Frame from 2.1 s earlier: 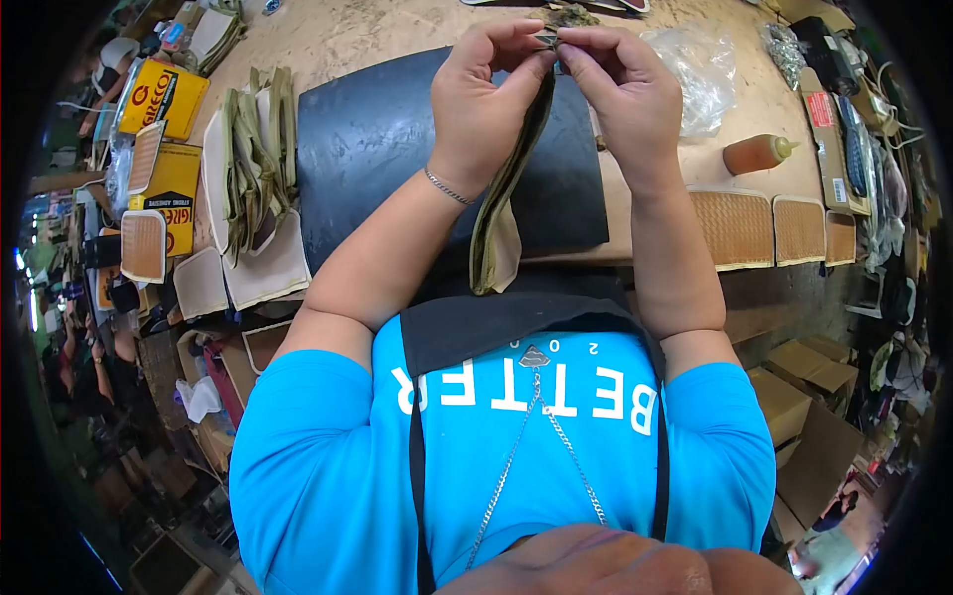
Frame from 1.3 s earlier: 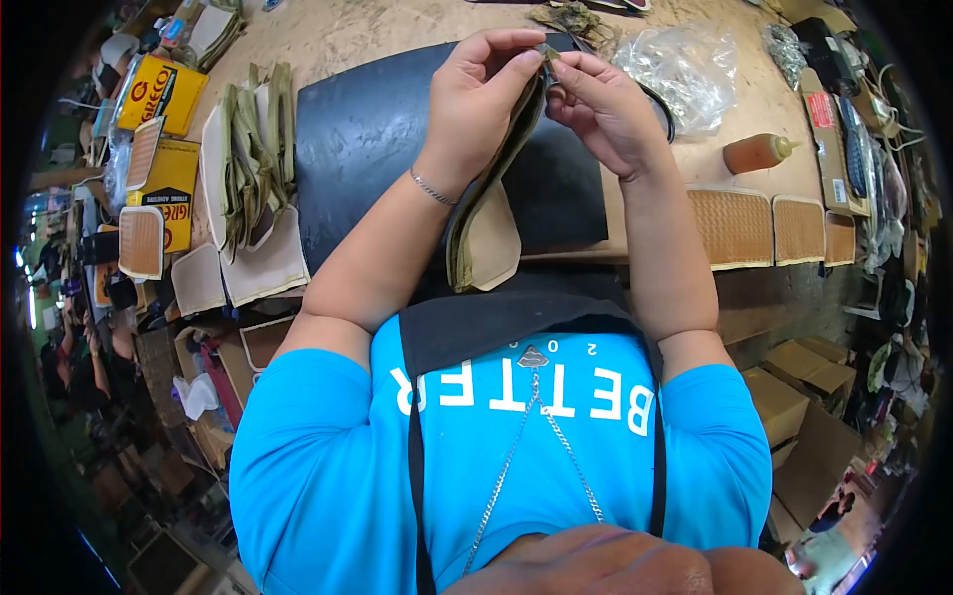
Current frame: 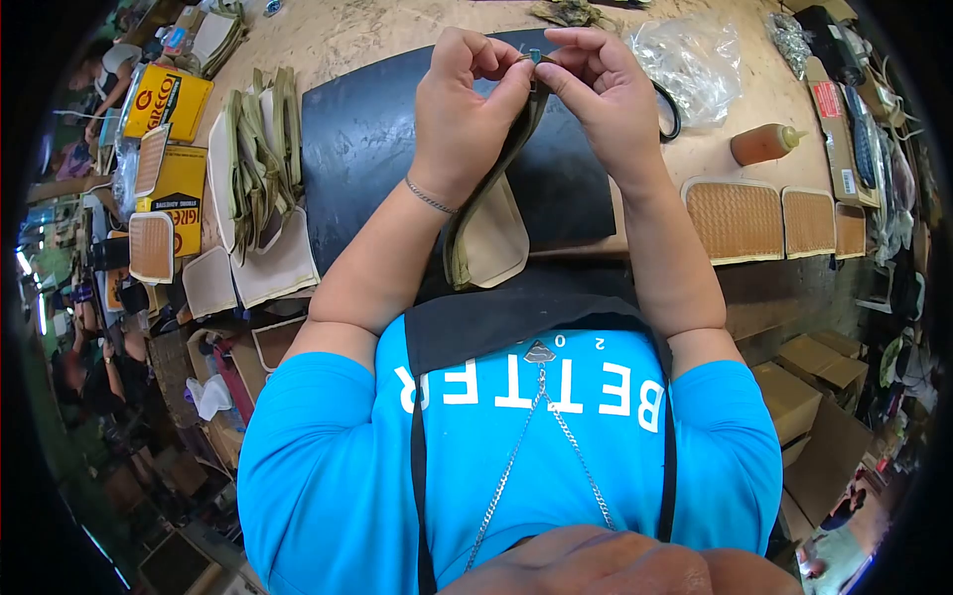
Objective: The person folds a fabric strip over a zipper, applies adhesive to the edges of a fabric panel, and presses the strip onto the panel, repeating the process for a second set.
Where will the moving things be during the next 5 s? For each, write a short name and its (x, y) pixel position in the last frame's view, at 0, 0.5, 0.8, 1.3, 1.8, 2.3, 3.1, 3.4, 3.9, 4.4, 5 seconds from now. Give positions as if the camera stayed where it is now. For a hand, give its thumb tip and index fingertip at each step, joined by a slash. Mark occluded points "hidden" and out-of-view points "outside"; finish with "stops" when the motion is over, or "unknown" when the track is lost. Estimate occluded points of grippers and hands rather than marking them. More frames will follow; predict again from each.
beige pouch panel with olive zipper: (491, 201) (490, 204) (491, 205) (481, 204) (472, 218) (477, 229) (470, 233) (409, 187) (452, 180) (560, 183) (561, 110)
small metal zipper slider: (535, 57) (531, 57) (523, 60) (519, 103) (490, 114) (459, 128) (414, 156) (455, 180) hidden hidden hidden
left hand: (525, 68)/(494, 61) (527, 73)/(488, 73) (521, 72)/(480, 80) (525, 72)/(524, 61) (483, 76)/(484, 75) (443, 120)/(450, 120) (368, 123)/(376, 134) (283, 89)/(293, 94) (434, 141)/(420, 129) (557, 213)/(552, 191) (481, 221)/(478, 68)
right hand: (545, 69)/(548, 40) (551, 73)/(545, 55) (552, 77)/(541, 64) (536, 84)/(546, 52) (478, 133)/(482, 99) (470, 160)/(476, 133) (461, 195)/(447, 186) (476, 191)/(480, 185) (525, 197)/(509, 168) (611, 196)/(602, 174) (743, 157)/(759, 137)

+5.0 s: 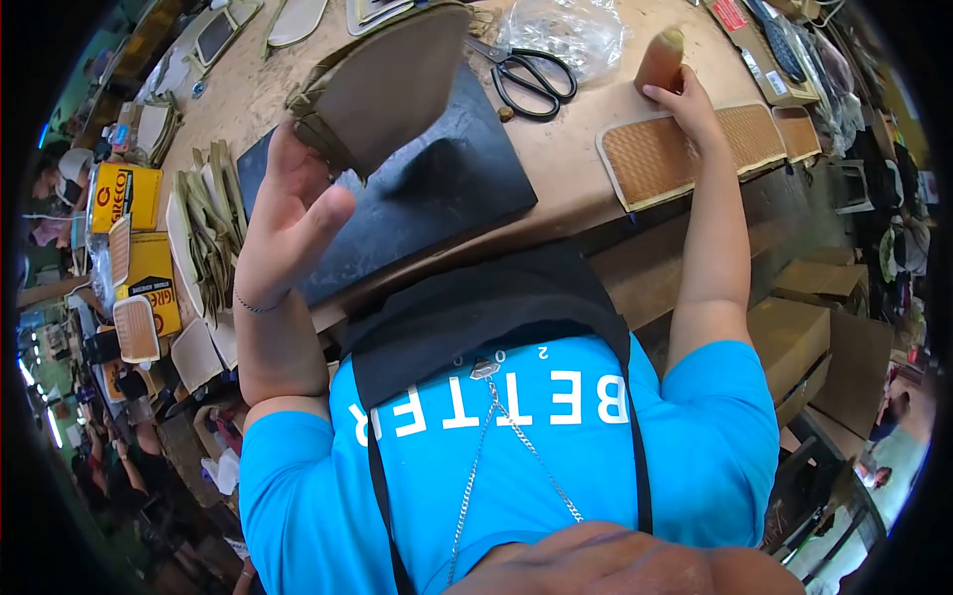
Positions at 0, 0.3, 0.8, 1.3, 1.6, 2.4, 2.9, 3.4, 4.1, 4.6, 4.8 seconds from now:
beige pouch panel with olive zipper: (384, 89) (369, 120) (375, 162) (368, 188) (377, 185) (351, 231) (345, 218) (357, 187) (363, 169) (362, 181) (346, 173)
amber glue squeeze bottle: (661, 61) (646, 48) (538, 60) (469, 54) (415, 74) (465, 76) (460, 128) (469, 162) (484, 193) (493, 209) (505, 208)
left hand: (338, 198)/(319, 86) (293, 251)/(322, 107) (353, 288)/(367, 149) (381, 332)/(376, 196) (389, 333)/(381, 200) (283, 278)/(365, 148) (229, 269)/(363, 134) (206, 210)/(355, 112) (203, 163)/(321, 93) (171, 165)/(282, 86) (161, 162)/(259, 83)
right hand: (650, 90)/(662, 67) (670, 72)/(681, 43) (660, 92)/outside (531, 8)/outside (455, 30)/outside (552, 57)/outside (509, 125)/outside (501, 163)/(488, 47) (507, 203)/(493, 105) (515, 221)/(500, 131) (527, 215)/(508, 132)

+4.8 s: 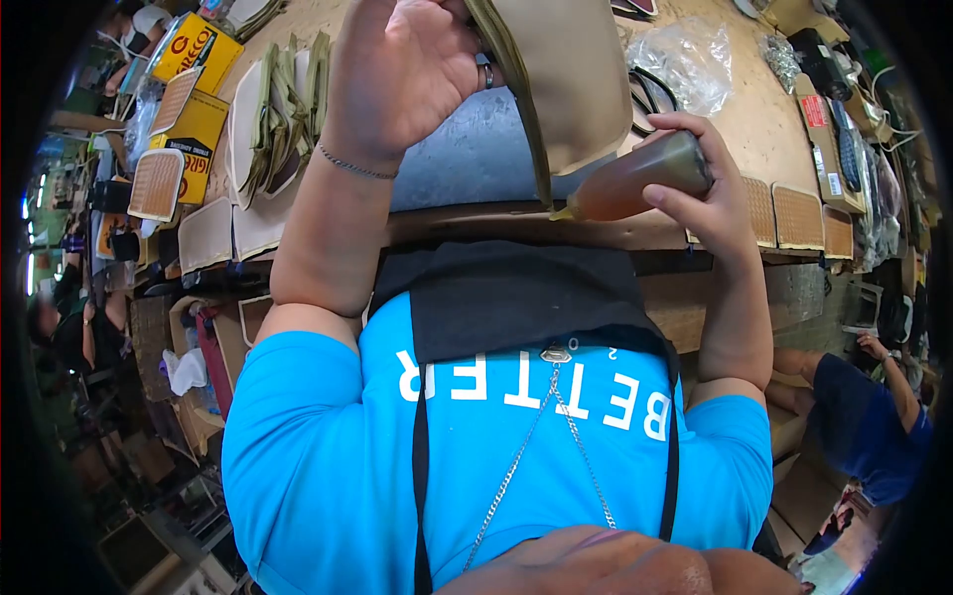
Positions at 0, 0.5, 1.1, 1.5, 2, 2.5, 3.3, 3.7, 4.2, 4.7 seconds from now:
beige pouch panel with olive zipper: (558, 74) (549, 73) (535, 100) (535, 96) (539, 96) (538, 97) (584, 80) (589, 86) (594, 99) (590, 113)
amber glue squeeze bottle: (637, 178) (694, 62) (731, 100) (720, 91) (723, 97) (710, 107) (743, 43) (732, 52) (710, 76) (676, 109)
small metal zipper slider: hidden hidden (515, 84) (516, 82) (516, 81) (517, 82) (547, 73) stops
left hand: outside (490, 106)/(519, 78) (497, 103)/(497, 91) (500, 97)/(500, 89) (503, 99)/(501, 84) (503, 102)/(501, 84) (553, 127)/(567, 94) (554, 133)/(568, 98) (558, 134)/(574, 106) (536, 108)/(562, 104)
right hand: (654, 191)/(660, 120) (740, 93)/(701, 51) (762, 92)/(765, 60) (745, 83)/(752, 52) (748, 93)/(759, 59) (732, 105)/(745, 67) (786, 59)/(792, 37) (774, 62)/(780, 41) (746, 84)/(769, 53) (705, 113)/(727, 72)

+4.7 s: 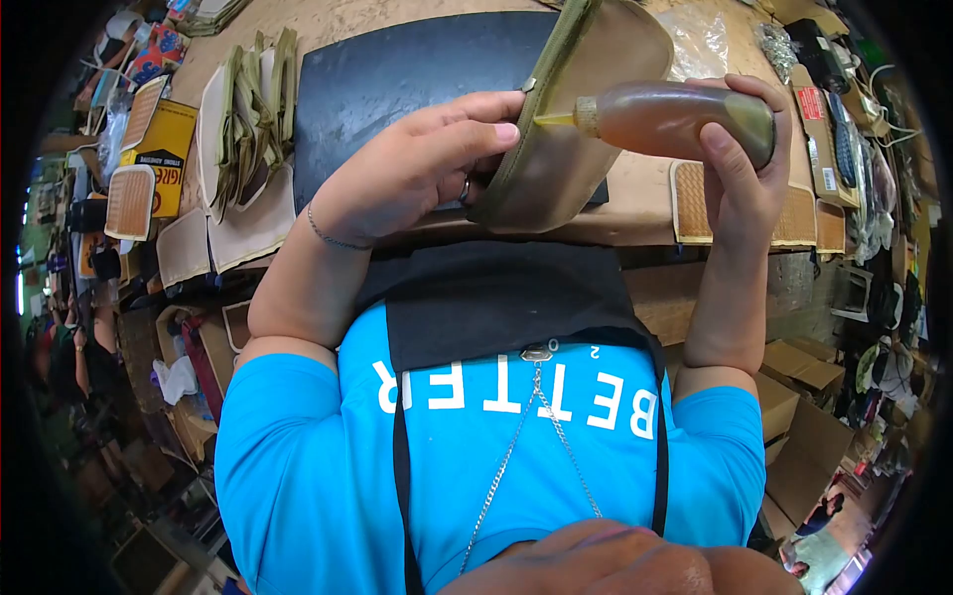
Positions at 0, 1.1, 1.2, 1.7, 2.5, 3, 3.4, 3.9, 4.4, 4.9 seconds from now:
beige pouch panel with olive zipper: (573, 126) (535, 99) (544, 84) (598, 104) (594, 113) (598, 113) outside (403, 3) stops
amber glue squeeze bottle: (673, 120) (606, 197) (629, 183) (728, 64) (760, 94) (760, 103) (749, 76) (710, 90) (707, 110) (710, 98)
left hand: (510, 128)/(542, 112) (434, 64)/(509, 65) (437, 57)/(508, 65) (429, 119)/(472, 123) (434, 120)/(476, 121) (438, 117)/(482, 118) (461, 132)/(431, 45) (438, 118)/(407, 52) stops
right hand: (706, 127)/(734, 79) (614, 223)/(651, 151) (658, 205)/(694, 123) (817, 83)/(820, 29) (820, 118)/(854, 52) (829, 159)/(856, 69) (812, 101)/(811, 64) (772, 88)/(760, 46) (767, 108)/(766, 55) (770, 101)/(771, 52)

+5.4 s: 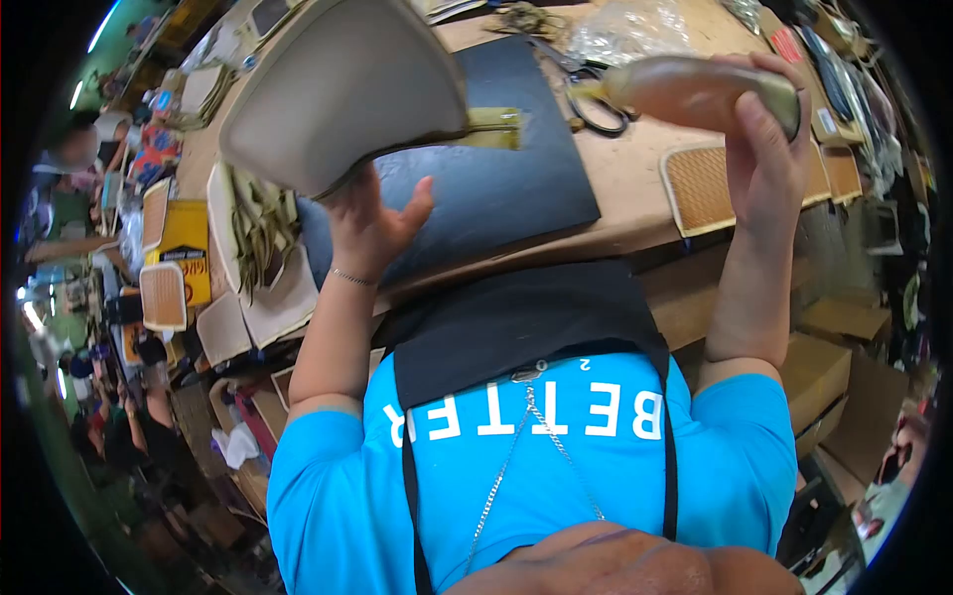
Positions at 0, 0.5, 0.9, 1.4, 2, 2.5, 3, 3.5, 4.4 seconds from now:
beige pouch panel with olive zipper: (350, 89) (581, 16) (761, 164) (765, 292) (689, 278) (678, 290) (636, 334) stops
amber glue squeeze bottle: (700, 94) (741, 76) (740, 80) (737, 86) (734, 96) (734, 96) (734, 96) (734, 96) (746, 31)
beige pouch panel with olive zipper: hidden hidden hidden hidden (224, 193) (268, 167) (458, 155) (482, 161) (478, 124)
left hand: (425, 184)/(367, 131) (523, 168)/(497, 80) (696, 192)/(705, 167) (348, 111)/(332, 89) (231, 190)/(218, 198) (227, 157)/(235, 153) (424, 129)/(408, 114) (459, 156)/(443, 143) (450, 244)/(443, 123)
right hand: (752, 100)/(756, 54) (739, 92)/(753, 107) (732, 187)/(724, 157) (774, 296)/(777, 288) (692, 283)/(689, 301) (615, 278)/(635, 276) (523, 220)/(486, 163) (569, 202)/(533, 164) (745, 53)/(765, 34)

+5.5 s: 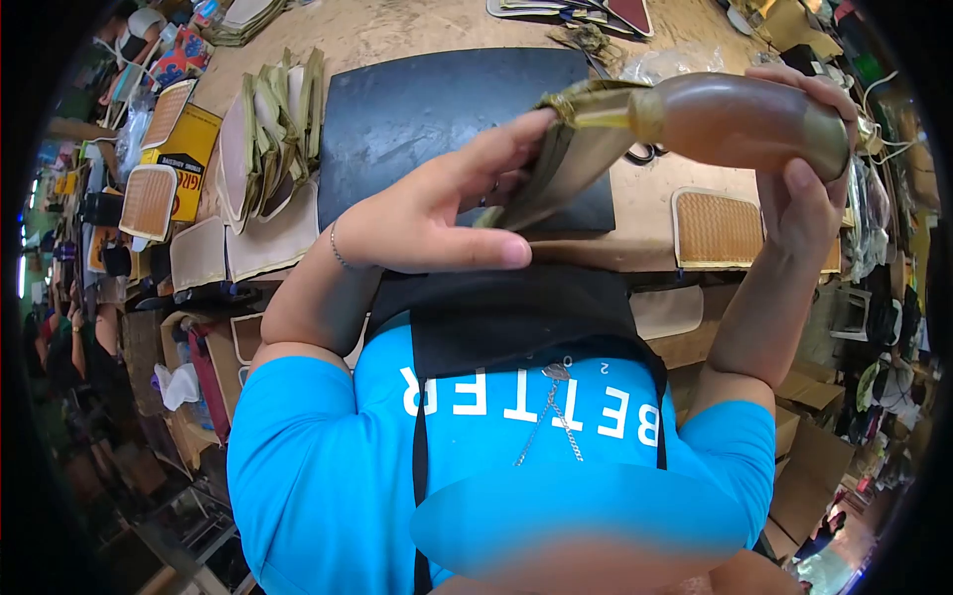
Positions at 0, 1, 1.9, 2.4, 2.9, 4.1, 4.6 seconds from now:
amber glue squeeze bottle: (736, 123) (690, 162) (646, 199) (634, 224) (674, 166) (710, 153) (704, 170)
beige pouch panel with olive zipper: (573, 156) (579, 171) (569, 134) (557, 133) (544, 110) (534, 154) (532, 155)
left hand: (524, 258)/(555, 120) (496, 190)/(558, 93) (427, 62)/(522, 38) (367, 35)/(486, 12) (446, 68)/(495, 51) (480, 149)/(503, 130) (480, 149)/(500, 130)
right hand: (799, 171)/(803, 69) (713, 179)/(755, 112) (656, 222)/(692, 151) (642, 247)/(670, 178) (736, 161)/(695, 115) (734, 143)/(742, 118) (726, 164)/(739, 128)

